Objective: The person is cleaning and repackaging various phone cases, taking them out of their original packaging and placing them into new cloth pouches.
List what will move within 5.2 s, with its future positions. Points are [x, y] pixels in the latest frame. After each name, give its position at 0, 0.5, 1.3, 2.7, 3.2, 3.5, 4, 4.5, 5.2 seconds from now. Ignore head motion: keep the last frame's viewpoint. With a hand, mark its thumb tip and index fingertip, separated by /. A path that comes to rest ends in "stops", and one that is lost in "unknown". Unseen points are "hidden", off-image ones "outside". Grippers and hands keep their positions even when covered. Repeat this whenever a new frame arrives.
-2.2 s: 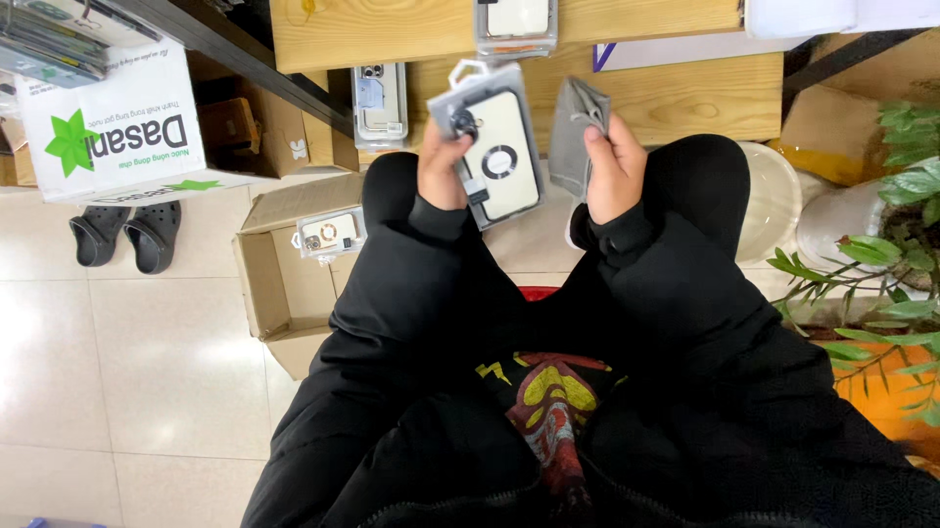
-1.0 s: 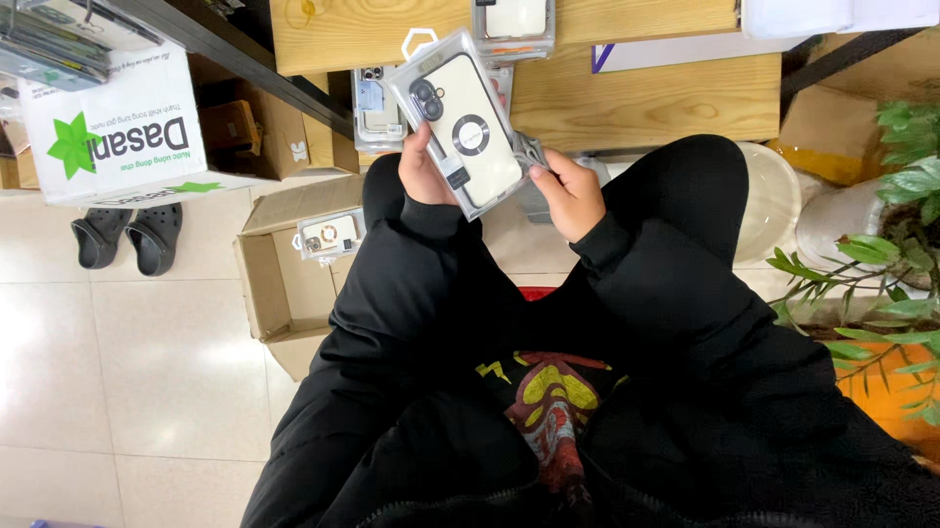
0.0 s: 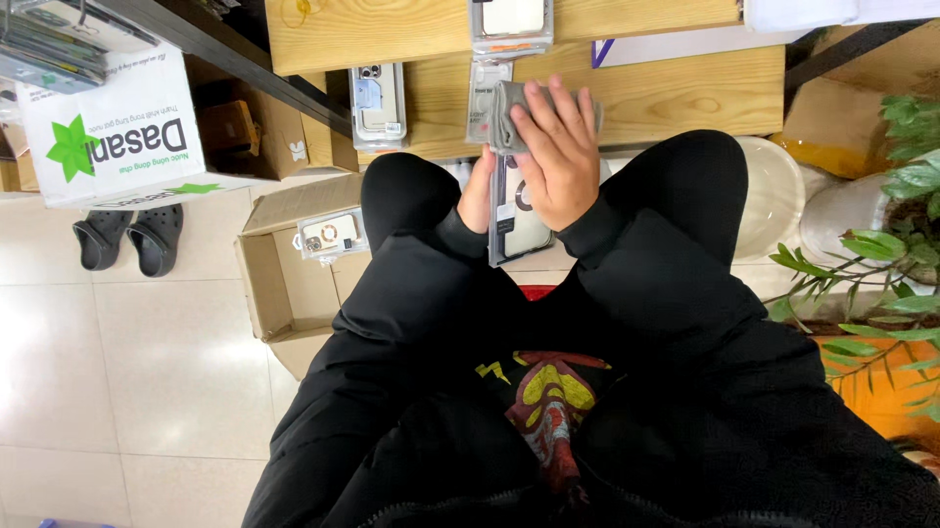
phone case in clear plastic package: [517, 191] [501, 156] [459, 139] [432, 130] [459, 123] [467, 119] [454, 118] [485, 134] [447, 116]
gray cloth: [526, 117] [498, 169] [504, 192] [497, 209] [545, 154] [538, 161] [533, 164] [552, 133] [538, 166]
left hand: [488, 147]/[524, 117] [460, 133]/[513, 125] [405, 112]/[470, 87] [371, 119]/[431, 82] [425, 129]/[440, 93] [472, 139]/[417, 100] [462, 141]/[404, 104] [495, 168]/[458, 100] [469, 139]/[405, 83]
right hand: [520, 145]/[513, 107] [483, 207]/[465, 174] [525, 201]/[505, 175] [514, 210]/[489, 208] [553, 147]/[559, 171] [563, 144]/[553, 155] [552, 147]/[548, 163] [565, 131]/[549, 123] [555, 144]/[552, 153]

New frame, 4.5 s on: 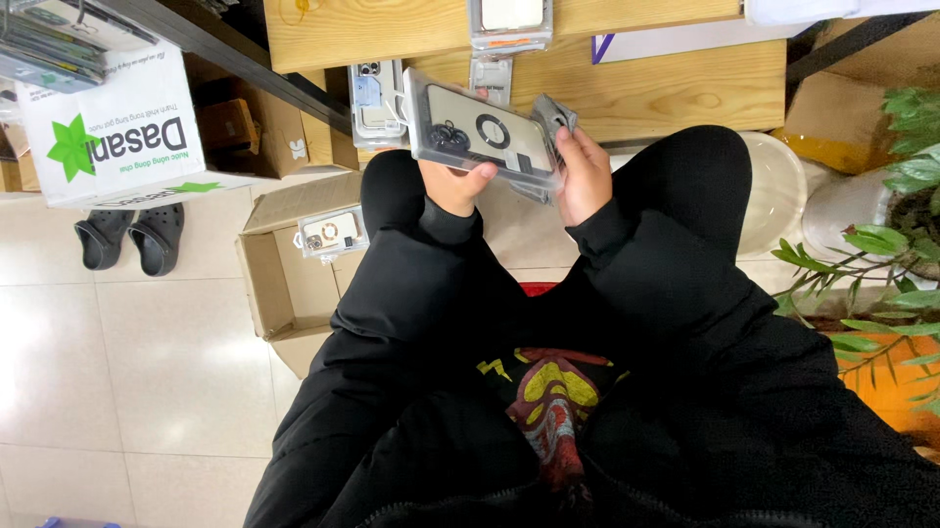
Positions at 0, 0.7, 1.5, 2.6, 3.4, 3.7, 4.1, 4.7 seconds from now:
phone case in clear plastic package: [482, 133] [443, 115] [514, 153] [480, 148] [490, 132] [504, 135] [526, 162] [521, 160]
gray cloth: [549, 132] [536, 165] [525, 128] [488, 177] [520, 179] [530, 181] [546, 172] [544, 156]
left hand: [492, 167]/[454, 99] [466, 138]/[401, 82] [545, 165]/[477, 93] [479, 125]/[444, 85] [488, 123]/[461, 85] [507, 141]/[478, 86] [542, 190]/[504, 93] [538, 186]/[498, 91]
right hand: [562, 130]/[547, 122] [552, 143]/[549, 152] [548, 139]/[541, 112] [521, 177]/[495, 174] [529, 154]/[525, 141] [524, 163]/[535, 148] [545, 149]/[553, 144] [546, 135]/[563, 125]

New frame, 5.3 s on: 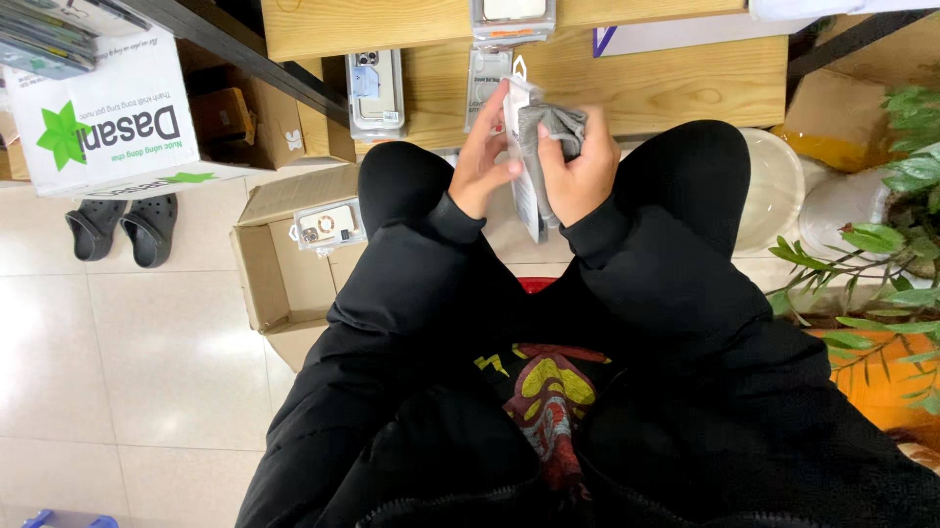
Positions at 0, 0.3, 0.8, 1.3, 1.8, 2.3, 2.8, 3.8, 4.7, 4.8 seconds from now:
phone case in clear plastic package: [523, 155] [501, 149] [468, 144] [447, 140] [507, 188] [489, 154] [458, 141] [527, 161] [545, 161] [549, 169]
gray cloth: [543, 147] [523, 169] [507, 204] [521, 209] [527, 107] [497, 162] [495, 218] [561, 171] [586, 169] [579, 172]
left hand: [531, 171]/[508, 87] [489, 125]/[476, 84] [443, 100]/[425, 76] [394, 103]/[425, 82] [487, 130]/[512, 101] [449, 116]/[501, 105] [396, 110]/[466, 82] [542, 193]/[528, 100] [563, 218]/[549, 106] [561, 222]/[554, 110]
right hand: [547, 128]/[565, 116] [524, 150]/[541, 140] [511, 190]/[517, 179] [513, 195]/[529, 193] [508, 129]/[514, 101] [479, 212]/[460, 184] [496, 253]/[467, 240] [572, 170]/[565, 148] [610, 120]/[598, 119] [597, 128]/[595, 136]

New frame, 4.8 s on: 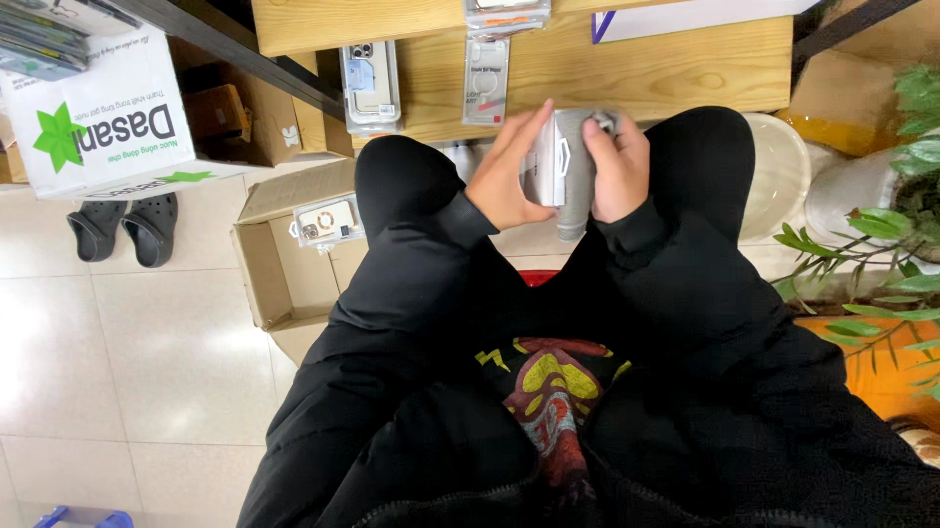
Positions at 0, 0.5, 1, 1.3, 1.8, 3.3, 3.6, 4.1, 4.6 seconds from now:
phone case in clear plastic package: [546, 161] [537, 152] [551, 164] [549, 165] [517, 139] [513, 135] [506, 131] [509, 132] [526, 138]
gray cloth: [577, 164] [572, 162] [574, 135] [573, 136] [555, 184] [554, 182] [548, 182] [555, 178] [570, 170]
left hand: [560, 215]/[551, 100] [551, 186]/[528, 100] [564, 178]/[544, 110] [563, 178]/[547, 115] [537, 168]/[507, 88] [541, 157]/[499, 86] [526, 147]/[485, 82] [536, 148]/[489, 83] [536, 160]/[503, 87]
right hand: [594, 118]/[592, 127] [568, 135]/[576, 133] [574, 115]/[583, 114] [572, 120]/[584, 117] [553, 162]/[561, 150] [552, 158]/[561, 141] [541, 160]/[554, 151] [551, 151]/[563, 145] [563, 138]/[576, 135]

